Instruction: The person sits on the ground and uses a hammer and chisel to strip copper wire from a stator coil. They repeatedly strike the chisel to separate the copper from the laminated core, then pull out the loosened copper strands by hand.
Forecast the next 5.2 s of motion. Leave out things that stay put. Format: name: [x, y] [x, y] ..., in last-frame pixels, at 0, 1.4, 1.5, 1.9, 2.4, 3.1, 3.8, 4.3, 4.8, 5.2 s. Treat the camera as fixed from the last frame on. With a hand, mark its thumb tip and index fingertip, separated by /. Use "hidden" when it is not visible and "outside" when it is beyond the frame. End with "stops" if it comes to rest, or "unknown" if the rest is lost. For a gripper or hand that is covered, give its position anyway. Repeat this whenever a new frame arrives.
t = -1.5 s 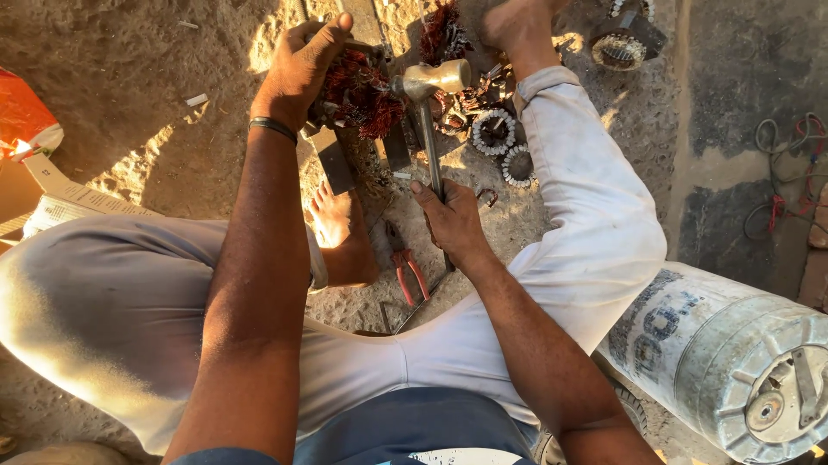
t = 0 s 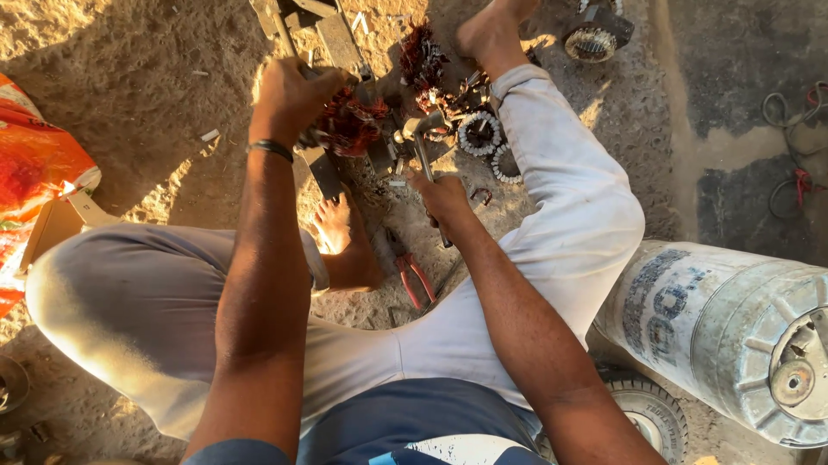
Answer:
ball-peen hammer: [422, 155] [415, 156] [414, 154] [421, 156] [433, 102] [415, 140] [453, 125] [461, 118] [499, 130] [433, 133]
stator core with copper windings: [339, 116] [259, 129] [271, 125] [356, 100] [341, 68] [364, 84] [368, 81] [373, 97] [375, 101] [380, 96]
left hand: [337, 78]/[324, 90] [288, 99]/[247, 99] [299, 107]/[255, 109] [357, 123]/[334, 87] [339, 71]/[326, 74] [372, 50]/[355, 67] [407, 69]/[357, 66] [361, 65]/[358, 93] [366, 54]/[351, 95] [377, 38]/[362, 75]
right hand: [409, 175]/[427, 196] [402, 173]/[420, 197] [401, 172]/[420, 197] [407, 174]/[426, 199] [429, 151]/[426, 173] [432, 172]/[446, 195] [447, 180]/[448, 200] [451, 174]/[455, 194] [483, 177]/[486, 187] [434, 178]/[440, 201]

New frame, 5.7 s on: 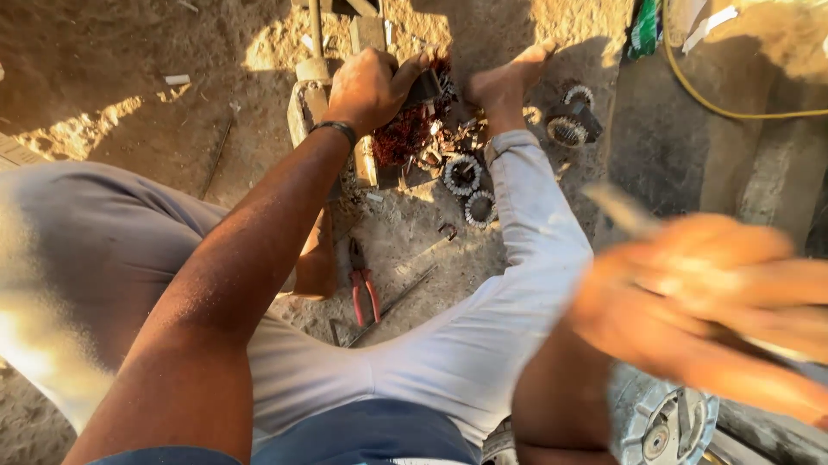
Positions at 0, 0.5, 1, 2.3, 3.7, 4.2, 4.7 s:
ball-peen hammer: [737, 329] [718, 166] [447, 157] [430, 155] [419, 163] [495, 168] [469, 188]
stator core with copper windings: [406, 111] [402, 103] [380, 86] [365, 101] [363, 100] [368, 105] [368, 106]
left hand: [424, 60]/[398, 96] [413, 52]/[387, 88] [394, 27]/[371, 64] [391, 42]/[368, 78] [397, 57]/[356, 78] [400, 62]/[371, 86] [398, 52]/[371, 68]
right hand: [710, 310]/[654, 270] [606, 214]/[574, 228] [418, 195]/[413, 219] [400, 189]/[399, 212] [389, 199]/[391, 221] [438, 202]/[433, 222] [402, 184]/[425, 174]

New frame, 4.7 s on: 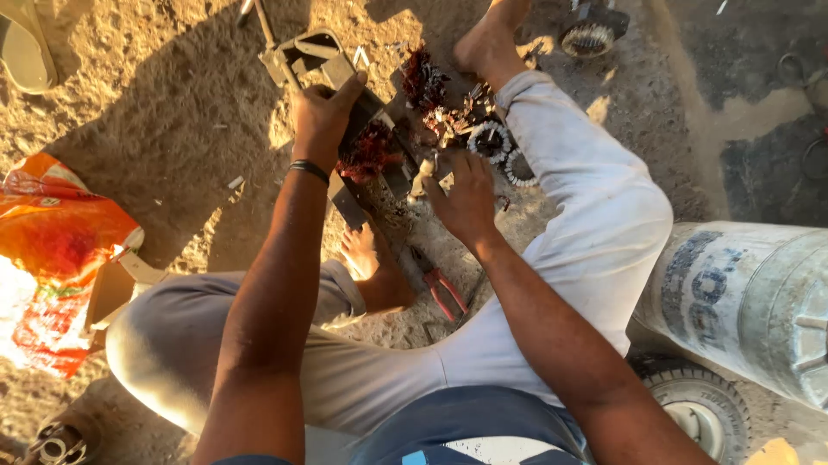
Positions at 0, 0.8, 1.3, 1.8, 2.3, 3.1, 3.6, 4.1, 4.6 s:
stator core with copper windings: [364, 133] [362, 130] [390, 152] [378, 149] [383, 152] [371, 144] [382, 150] [371, 143] [370, 141]
left hand: [363, 76]/[353, 100] [344, 83]/[346, 84] [380, 99]/[376, 113] [356, 120]/[361, 137] [355, 121]/[368, 153] [362, 119]/[365, 155] [355, 123]/[358, 149] [345, 112]/[347, 100] [347, 102]/[349, 140]
right hand: [425, 184]/[445, 165] [355, 171]/[380, 132] [390, 156]/[404, 125] [368, 121]/[412, 104] [378, 87]/[388, 104] [358, 94]/[386, 111] [375, 99]/[375, 105] [371, 88]/[377, 116] [365, 78]/[372, 102]

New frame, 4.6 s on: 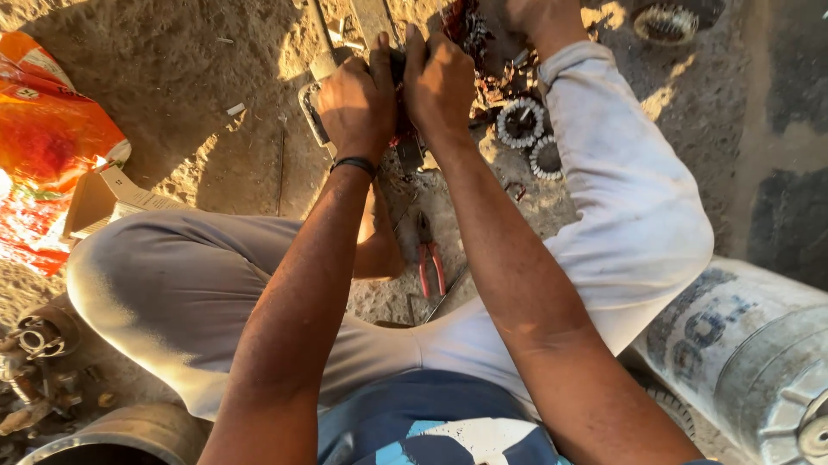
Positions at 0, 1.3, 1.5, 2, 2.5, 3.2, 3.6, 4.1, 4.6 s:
ball-peen hammer: hidden [437, 170] [443, 163] [420, 161] [477, 117] [496, 134] [426, 148] [480, 170] [535, 108]
stator core with copper windings: [400, 93] [412, 80] [409, 79] [424, 70] [425, 75] [428, 74] [430, 75] [438, 77] [434, 81]
left hand: [382, 41]/[376, 86] [392, 34]/[395, 46] [378, 26]/[381, 54] [400, 1]/[401, 39] [404, 1]/[403, 37] [404, 4]/[395, 29] [414, 4]/[389, 5] [413, 5]/[397, 19] [406, 2]/[397, 19]
right hand: [409, 17]/[410, 46] [457, 179]/[478, 190] [467, 160]/[469, 183] [473, 147]/[466, 145] [526, 160]/[518, 164] [526, 158]/[519, 190] [461, 158]/[470, 185] [500, 145]/[494, 141] [547, 141]/[532, 169]

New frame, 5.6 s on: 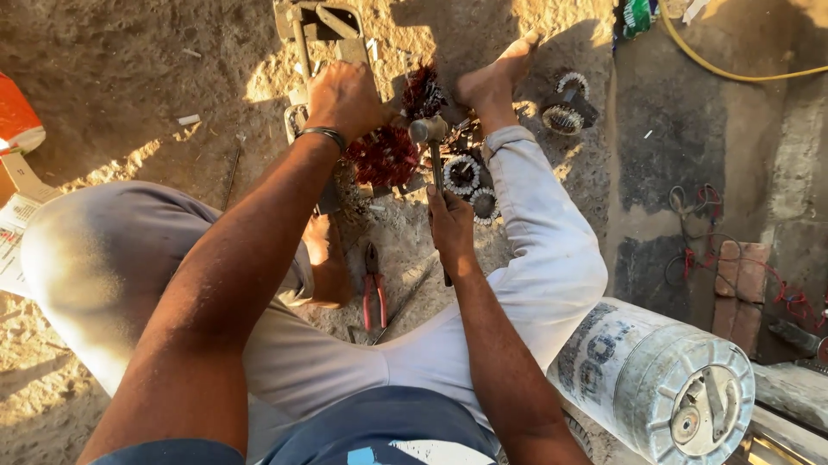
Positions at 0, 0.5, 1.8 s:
ball-peen hammer: [433, 158] [457, 158] [432, 173]
stator core with copper windings: [378, 139] [407, 108] [418, 124]
left hand: [400, 111]/[362, 110] [407, 90]/[376, 95] [424, 86]/[388, 108]
right hand: [431, 189]/[429, 213] [442, 191]/[437, 208] [435, 208]/[437, 233]

